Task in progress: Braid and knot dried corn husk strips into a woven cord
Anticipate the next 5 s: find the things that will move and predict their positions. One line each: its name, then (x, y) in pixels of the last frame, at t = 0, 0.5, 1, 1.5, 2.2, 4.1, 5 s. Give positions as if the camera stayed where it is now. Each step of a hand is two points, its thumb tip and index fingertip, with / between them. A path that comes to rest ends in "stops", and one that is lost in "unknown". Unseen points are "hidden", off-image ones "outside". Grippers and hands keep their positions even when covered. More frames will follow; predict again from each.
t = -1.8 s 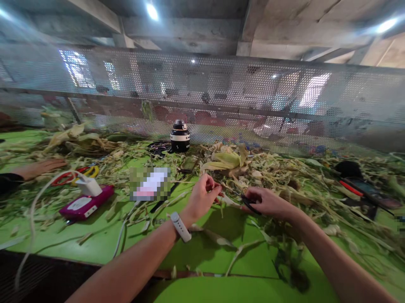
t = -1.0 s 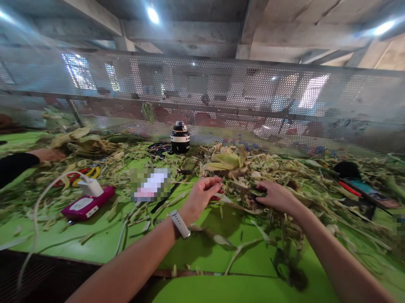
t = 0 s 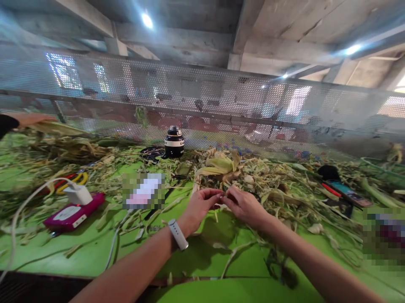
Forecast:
left hand: (226, 196)/(223, 194) (231, 200)/(228, 195) (227, 198)/(223, 198) (219, 190)/(215, 198) (224, 199)/(224, 199) unknown
right hand: (222, 199)/(227, 202) (230, 193)/(234, 204) (227, 196)/(228, 204) (231, 192)/(232, 199) (227, 197)/(229, 204) (228, 199)/(227, 205) (228, 211)/(224, 201)

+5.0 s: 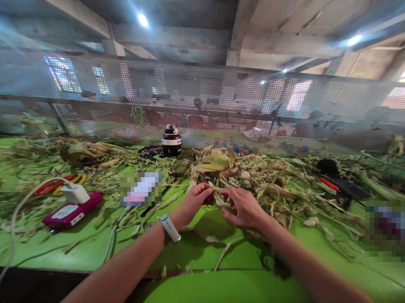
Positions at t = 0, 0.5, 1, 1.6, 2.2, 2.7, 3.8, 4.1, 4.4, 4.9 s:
thin braided corn husk cord: (216, 194) (218, 196) (218, 198) (220, 202) (222, 200) (233, 199) (223, 189) stops
left hand: (217, 190)/(214, 194) (224, 202)/(220, 207) (221, 201)/(220, 207) (226, 209)/(216, 214) (225, 208)/(224, 208) (233, 212)/(240, 209) (224, 195)/(226, 190) stops
right hand: (223, 205)/(219, 197) (221, 200)/(218, 201) (220, 197)/(219, 200) (221, 194)/(224, 197) (222, 197)/(231, 208) (233, 184)/(234, 195) (223, 196)/(220, 201) (224, 196)/(220, 201) (221, 196)/(218, 202) (220, 197)/(219, 206)

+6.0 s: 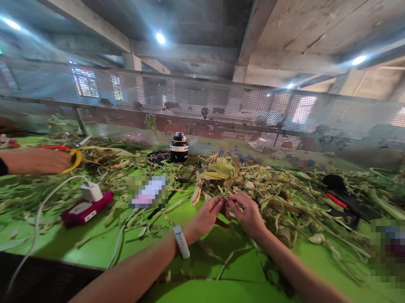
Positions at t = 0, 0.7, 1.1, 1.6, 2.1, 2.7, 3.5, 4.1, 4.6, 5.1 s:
thin braided corn husk cord: (225, 199) (222, 201) (223, 202) (213, 196) (211, 198) (213, 197) (225, 194) (222, 196) (221, 189) (215, 191)
left hand: (227, 202)/(228, 208) (223, 203)/(221, 211) (224, 203)/(221, 214) (213, 190)/(214, 197) (207, 184)/(207, 189) (210, 187)/(211, 193) (217, 190)/(217, 196) (219, 187)/(218, 193) (217, 189)/(214, 195) (211, 186)/(210, 192)
right hand: (228, 201)/(225, 203) (225, 203)/(223, 204) (226, 201)/(225, 206) (251, 184)/(249, 187) (236, 212)/(235, 209) (241, 190)/(242, 193) (235, 195)/(240, 197) (224, 194)/(228, 195) (230, 187)/(233, 187) (223, 195)/(222, 193)

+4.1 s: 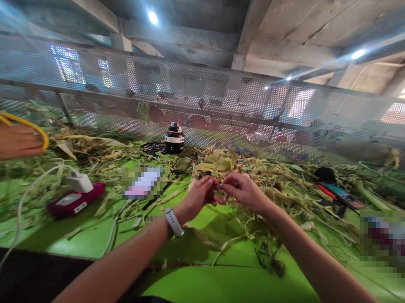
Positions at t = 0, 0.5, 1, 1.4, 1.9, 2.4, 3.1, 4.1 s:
thin braided corn husk cord: (219, 187) (219, 180) (212, 182) (213, 186) (215, 186) (214, 186) (216, 190) (218, 186)
left hand: (217, 178)/(215, 184) (214, 180)/(211, 186) (208, 177)/(207, 184) (211, 181)/(208, 189) (213, 185)/(210, 194) (215, 191)/(213, 199) (214, 194)/(213, 203) (212, 189)/(207, 197)
right hand: (222, 185)/(225, 186) (228, 178)/(231, 178) (221, 186)/(219, 184) (217, 189)/(220, 193) (223, 187)/(225, 184) (219, 192)/(214, 182) (219, 194)/(220, 189) (229, 183)/(229, 185)

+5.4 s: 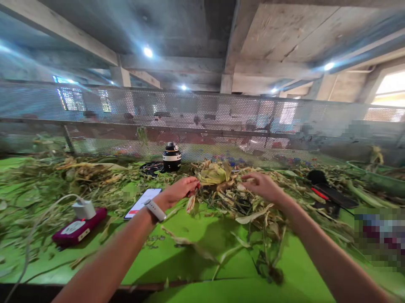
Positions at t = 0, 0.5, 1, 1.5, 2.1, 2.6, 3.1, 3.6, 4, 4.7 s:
thin braided corn husk cord: (199, 186) (209, 193) (215, 193) (213, 193) (212, 192) (211, 190) (211, 192) (210, 192) (213, 192) (224, 204)
left hand: (202, 184)/(198, 189) (210, 193)/(206, 199) (211, 198)/(208, 206) (204, 199)/(204, 208) (202, 194)/(199, 200) (205, 193)/(202, 197) (210, 197)/(211, 200) (211, 192)/(208, 199) (209, 202)/(211, 204) (214, 219)/(214, 226)
right hand: (243, 186)/(242, 182) (213, 195)/(215, 201) (225, 189)/(229, 192) (236, 183)/(239, 186) (222, 197)/(227, 201) (229, 192)/(225, 183) (213, 195)/(215, 198) (213, 197)/(214, 204) (214, 197)/(214, 203) (233, 184)/(236, 189)

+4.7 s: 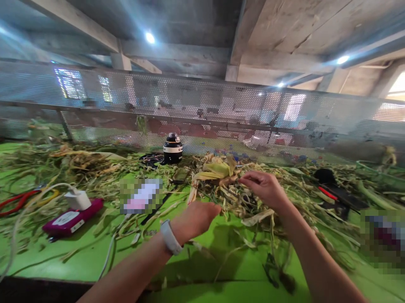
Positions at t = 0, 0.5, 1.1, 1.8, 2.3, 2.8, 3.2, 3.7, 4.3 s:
thin braided corn husk cord: (228, 200) (213, 180) (211, 189) (225, 196) (214, 187) (212, 188) (212, 191) (214, 191) (222, 202)
left hand: (216, 216)/(216, 224) (208, 180)/(207, 186) unknown
right hand: (239, 180)/(241, 185) (239, 180)/(239, 186) (226, 183)/(226, 190) (230, 181)/(234, 188) (229, 182)/(230, 192) (213, 200)/(218, 198) (216, 197)/(220, 204) (218, 194)/(223, 200) (222, 194)/(226, 199)

